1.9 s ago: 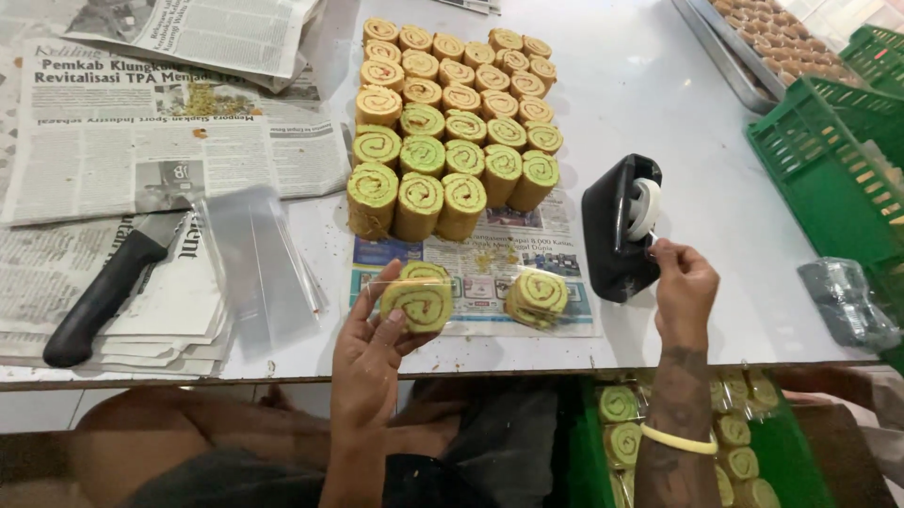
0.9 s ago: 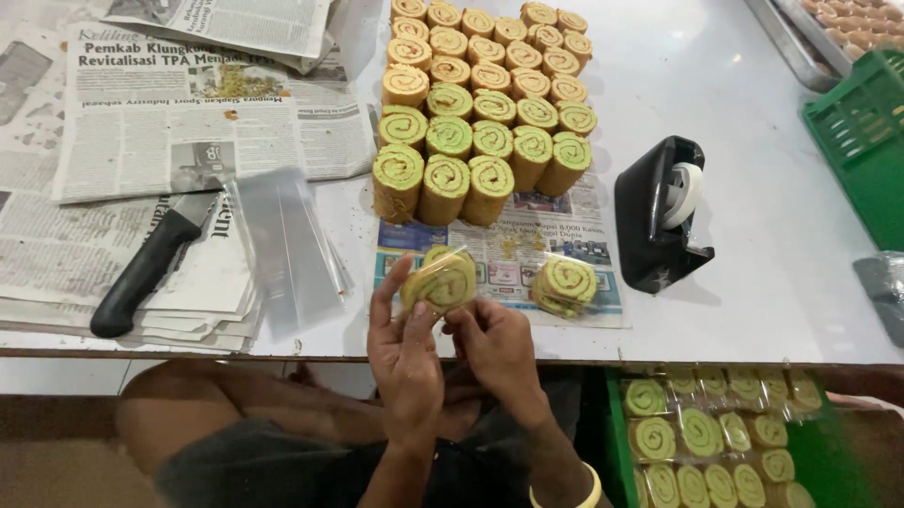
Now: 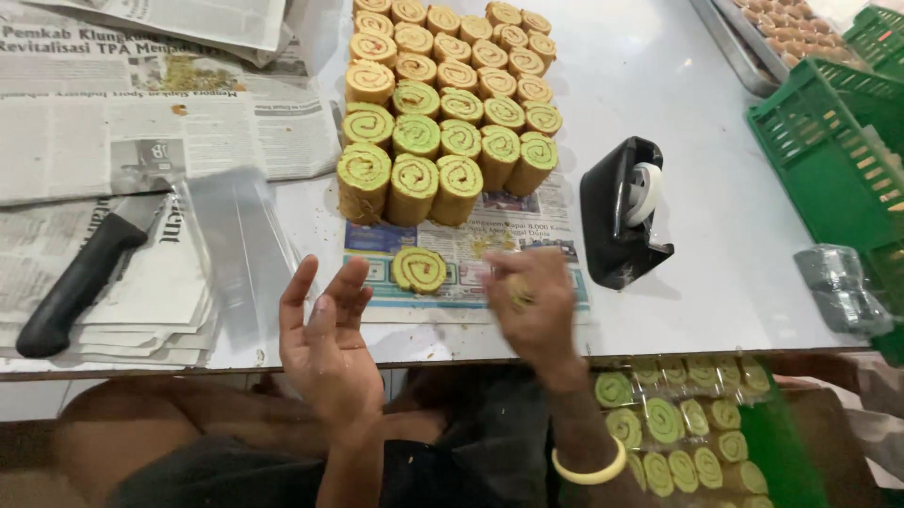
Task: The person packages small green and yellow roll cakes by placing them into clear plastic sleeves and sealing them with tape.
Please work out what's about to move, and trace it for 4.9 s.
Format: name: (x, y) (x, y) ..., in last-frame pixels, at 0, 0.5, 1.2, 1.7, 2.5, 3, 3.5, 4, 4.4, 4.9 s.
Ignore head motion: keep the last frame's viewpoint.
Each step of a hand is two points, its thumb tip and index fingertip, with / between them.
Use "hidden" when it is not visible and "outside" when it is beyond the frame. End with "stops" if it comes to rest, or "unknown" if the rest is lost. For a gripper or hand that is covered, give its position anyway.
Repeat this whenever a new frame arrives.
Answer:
wrapped green roll cake slice: (520, 289) (542, 276) stops
green roll cake slice: (420, 270) (420, 270) (420, 270) (409, 274) (423, 311) (428, 309) (396, 286) (389, 280) (425, 287) (500, 270)
clear plastic sleeve: hidden (232, 246) (324, 298) (383, 273) (428, 272) (433, 304) (398, 280) (390, 274) (422, 283) (496, 270)
left hand: (326, 302)/(310, 261) (208, 339)/(183, 307) (293, 292)/(290, 252) (340, 289)/(365, 246) (427, 328)/(414, 269) (424, 331)/(393, 253) (384, 303)/(379, 252) (374, 300)/(369, 251) (411, 313)/(392, 262) (424, 304)/(427, 270)
right hand: (474, 280)/(479, 263) (262, 280)/(261, 272) (419, 283)/(434, 212) (401, 302)/(429, 215) (435, 298)/(473, 250) (445, 356)/(429, 341) (678, 252)/(662, 255) (645, 276)/(635, 289) (464, 339)/(463, 348) (498, 295)/(513, 285)

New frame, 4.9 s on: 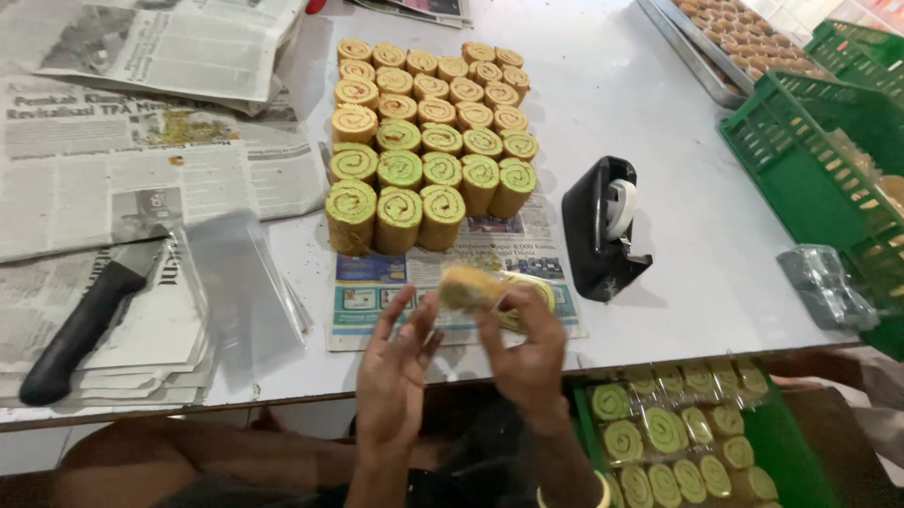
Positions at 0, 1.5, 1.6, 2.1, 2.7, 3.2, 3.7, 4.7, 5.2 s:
stack of wrapped cake slices: (525, 309) (460, 321) (426, 326) (499, 348) (795, 403) (678, 395) (689, 418) stops
clear plastic sleeve: hidden hidden hidden hidden hidden hidden hidden (223, 282) (288, 356)
right hand: (475, 314)/(489, 302) (440, 350)/(461, 268) (456, 370)/(494, 272) (499, 381)/(556, 302) (808, 424)/(813, 406) (674, 393)/(669, 396) (703, 404)/(721, 429) (243, 335)/(247, 331) (378, 272)/(391, 236)

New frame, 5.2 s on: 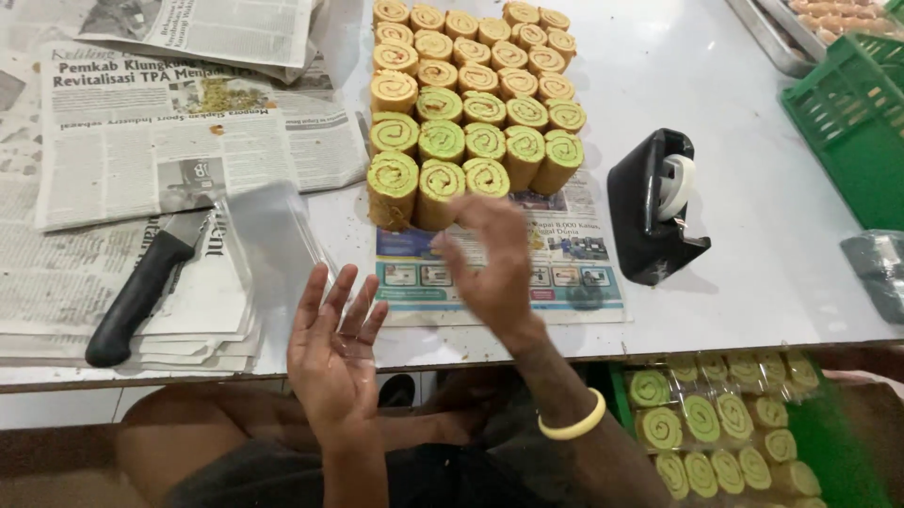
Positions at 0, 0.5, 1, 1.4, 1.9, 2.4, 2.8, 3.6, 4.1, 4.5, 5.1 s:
sliced green roll cake: (484, 186) (507, 200) (490, 246) stops
green roll cake slice: hidden hidden hidden hidden (467, 308) (478, 308) (472, 315) (439, 299) (436, 279) (463, 305) (567, 287)
clear plastic sleeve: (343, 325) (350, 321) (386, 323) (401, 318) (452, 281) (484, 291) (485, 312) (434, 296) (412, 281) (434, 309) (553, 288)
left hand: (323, 305)/(321, 268) (314, 308)/(319, 270) (363, 301)/(359, 262) (382, 298)/(383, 261) (424, 306)/(442, 270) (454, 319)/(464, 275) (482, 335)/(461, 268) (423, 315)/(411, 262) (411, 307)/(385, 258) (433, 319)/(431, 274) (371, 315)/(357, 270)
right hand: (431, 248)/(446, 212) (495, 242)/(508, 166) (485, 260)/(482, 199) (511, 248)/(498, 213) (464, 341)/(478, 259) (485, 316)/(524, 294) (488, 339)/(495, 298) (712, 219)/(689, 232) (624, 297)/(615, 304) (450, 334)/(478, 327) (535, 304)/(562, 281)

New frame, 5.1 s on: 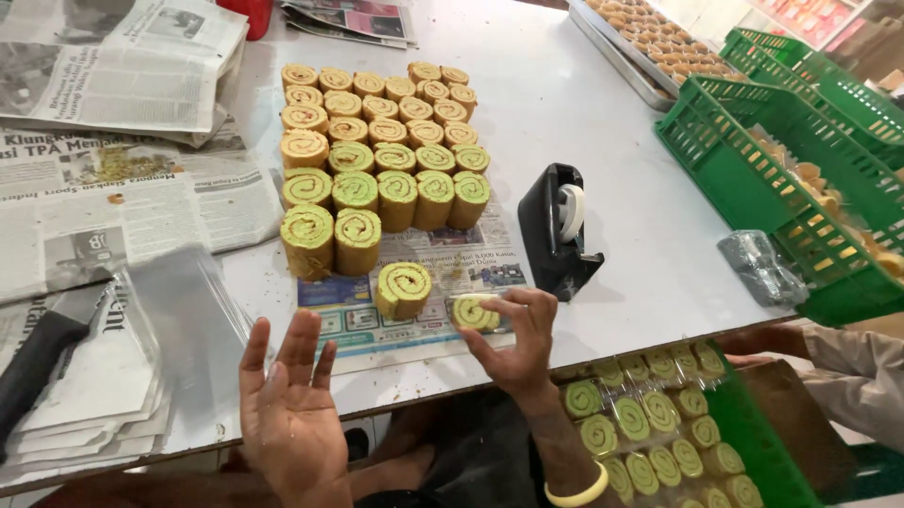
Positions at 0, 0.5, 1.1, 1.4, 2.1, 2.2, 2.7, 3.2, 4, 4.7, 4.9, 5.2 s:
green roll cake slice: hidden hidden hidden hidden hidden hidden (449, 261) (363, 352) (398, 358) (374, 338) (357, 333) (345, 333)
clear plastic sleeve: hidden (174, 309) (283, 380) (282, 379) (298, 379) (301, 378) (316, 354) (356, 365) (396, 359) (372, 330) (354, 331) (341, 332)
left hand: (280, 370)/(262, 324) (155, 435)/(107, 408) (269, 366)/(259, 330) (260, 377)/(254, 341) (270, 365)/(262, 346) (259, 363)/(260, 338) (276, 360)/(288, 315) (328, 352)/(347, 318) (401, 386)/(371, 318) (362, 360)/(342, 311) (341, 357)/(327, 318) (331, 359)/(314, 314)
right hand: (453, 331)/(476, 305) (214, 360)/(214, 345) (339, 352)/(342, 304) (377, 306)/(380, 257) (387, 314)/(372, 277) (404, 308)/(387, 275) (432, 291)/(431, 238) (425, 343)/(437, 293) (417, 364)/(423, 318) (567, 284)/(575, 262) (610, 245)/(590, 252) (597, 256)/(592, 260)

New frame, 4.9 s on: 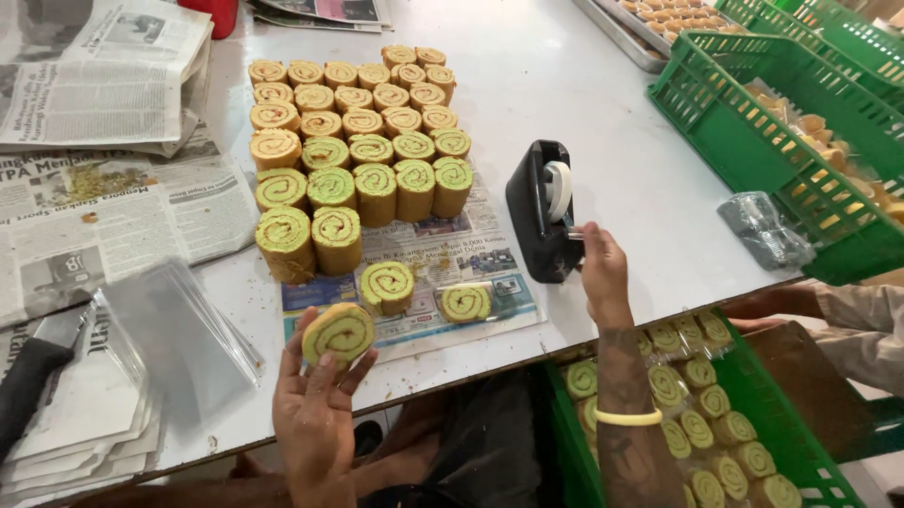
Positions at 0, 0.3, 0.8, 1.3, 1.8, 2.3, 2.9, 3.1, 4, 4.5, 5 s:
green roll cake slice: (338, 334) (324, 334) (311, 343) (348, 344) (363, 340) (502, 242) (443, 307) stops
clear plastic sleeve: (338, 332) (325, 333) (313, 339) (349, 340) (364, 340) (512, 239) (462, 298) hidden hidden hidden hidden
clear plastic sleeve: hidden hidden hidden hidden hidden hidden hidden (158, 334) (254, 388) (268, 353) (316, 332)
left hand: (325, 358)/(310, 320) (315, 361)/(297, 317) (302, 360)/(280, 317) (344, 370)/(312, 324) (357, 364)/(357, 327) (322, 352)/(320, 318) (204, 424)/(172, 403) (138, 443)/(105, 426) (217, 389)/(220, 340) (262, 370)/(274, 323) (292, 368)/(298, 320)
right hand: (598, 226)/(579, 234) (586, 238)/(581, 242) (577, 265)/(581, 284) (389, 375)/(401, 383) (374, 365)/(385, 347) (503, 273)/(515, 246) (219, 385)/(208, 349) (198, 385)/(200, 377) (376, 316)/(371, 249) (315, 379)/(302, 317) (371, 387)/(388, 335)

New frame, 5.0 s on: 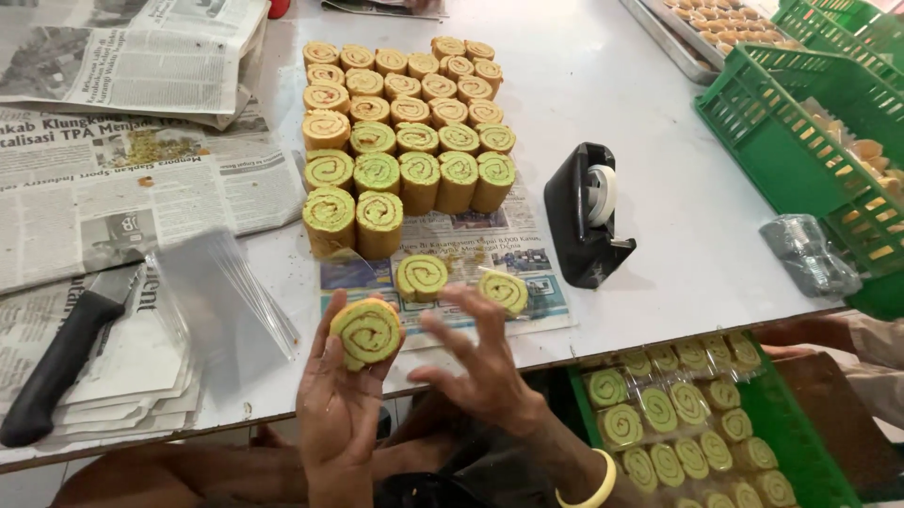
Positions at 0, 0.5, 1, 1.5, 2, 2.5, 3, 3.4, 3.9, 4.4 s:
green roll cake slice: (367, 332) (415, 347) (419, 350) (394, 334) (364, 322) (410, 333) (500, 281) (508, 282) stops
clear plastic sleeve: (360, 310) (416, 342) (419, 350) (392, 327) (363, 316) (410, 333) (500, 281) (503, 279) hidden hidden
clear plastic sleeve: hidden hidden hidden hidden hidden hidden hidden hidden (215, 308) (315, 371)
left hand: (336, 342)/(343, 298) (413, 366)/(395, 307) (404, 360)/(379, 301) (382, 351)/(367, 300) (355, 342)/(335, 302) (392, 343)/(395, 300) (343, 337)/(337, 295) (266, 375)/(245, 340) (200, 400)/(184, 376) (290, 349)/(296, 310)
right hand: (410, 367)/(432, 319) (421, 338)/(446, 270) (452, 387)/(439, 362) (630, 234)/(614, 243) (591, 298)/(583, 305) (404, 374)/(431, 360) (519, 288)/(529, 262) (333, 332)/(335, 312) (245, 328)/(243, 324) (388, 313)/(393, 248)

